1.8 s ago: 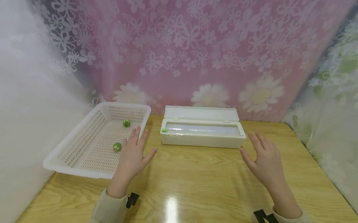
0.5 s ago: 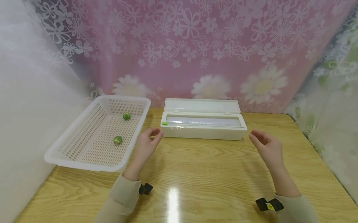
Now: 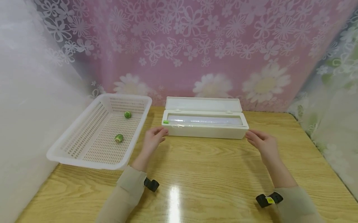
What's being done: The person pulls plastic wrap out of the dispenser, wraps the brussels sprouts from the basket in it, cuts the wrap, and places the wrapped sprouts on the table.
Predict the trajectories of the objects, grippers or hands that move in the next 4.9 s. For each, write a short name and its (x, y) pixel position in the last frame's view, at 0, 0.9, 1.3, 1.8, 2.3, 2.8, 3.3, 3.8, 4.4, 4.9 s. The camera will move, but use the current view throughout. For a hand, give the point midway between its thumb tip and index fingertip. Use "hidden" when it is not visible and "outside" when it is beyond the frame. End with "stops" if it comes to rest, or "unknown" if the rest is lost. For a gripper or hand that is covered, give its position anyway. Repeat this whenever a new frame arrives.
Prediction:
clear plastic wrap: (205, 124) (205, 124) (205, 124) (205, 124) (205, 124) (205, 124) (205, 124) (205, 124) (207, 120) (208, 115)
left hand: (171, 128) (174, 128) (176, 126) (178, 125) (178, 126) (177, 126) (176, 126) (175, 125) (177, 114) (178, 104)
right hand: (251, 132) (245, 128) (242, 127) (242, 126) (243, 126) (244, 126) (245, 126) (246, 125) (248, 117) (250, 110)

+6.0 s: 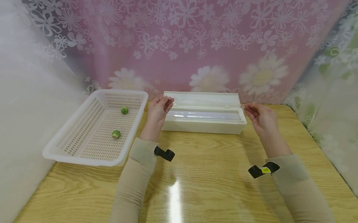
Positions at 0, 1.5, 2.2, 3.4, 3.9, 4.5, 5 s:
clear plastic wrap: (206, 108) (209, 108) (210, 115) (207, 141) (207, 142) (205, 144) (204, 145)
left hand: (172, 97) (169, 96) (167, 110) (168, 158) (166, 153) (168, 163) (166, 167)
right hand: (254, 102) (267, 102) (275, 114) (263, 158) (258, 155) (254, 165) (251, 170)

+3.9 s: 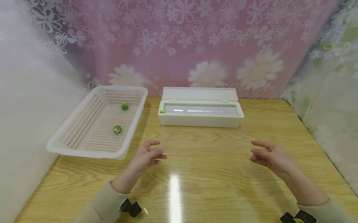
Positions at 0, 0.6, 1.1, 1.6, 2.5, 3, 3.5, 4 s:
left hand: (166, 146) (168, 156) (166, 160) (163, 161) (163, 159) (169, 158) (171, 158) (173, 157)
right hand: (254, 146) (251, 156) (248, 161) (244, 164) (245, 164) (245, 162) (246, 162) (246, 158)

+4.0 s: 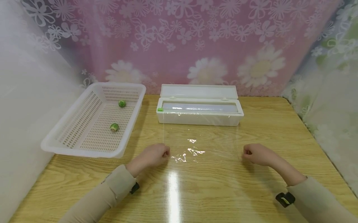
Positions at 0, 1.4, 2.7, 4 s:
left hand: (172, 157) (170, 157) (171, 144) (120, 132)
right hand: (246, 157) (236, 156) (229, 143) (221, 142)

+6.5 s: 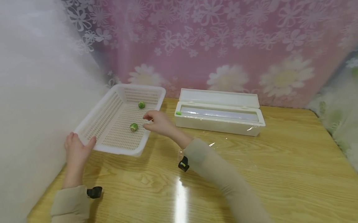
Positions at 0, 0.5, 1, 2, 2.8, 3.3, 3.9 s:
green brussels sprout: (134, 127) (134, 127) hidden hidden (128, 120) (175, 122) (213, 140)
right hand: (147, 122) (134, 123) (134, 129) (138, 131) (134, 124) (178, 123) (216, 142)

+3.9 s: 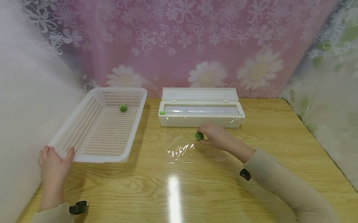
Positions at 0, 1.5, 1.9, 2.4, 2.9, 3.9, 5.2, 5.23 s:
clear plastic wrap: (200, 142) (200, 142) (200, 142) (200, 142) (201, 141) (201, 135) stops
green brussels sprout: (199, 136) (201, 149) stops
left hand: (66, 149) (109, 132) (169, 142) (179, 160) (172, 164) (171, 154) (194, 144) (196, 145)
right hand: (202, 138) (205, 149) (207, 150) (222, 156) (235, 162) (235, 153) (231, 146) (231, 146)

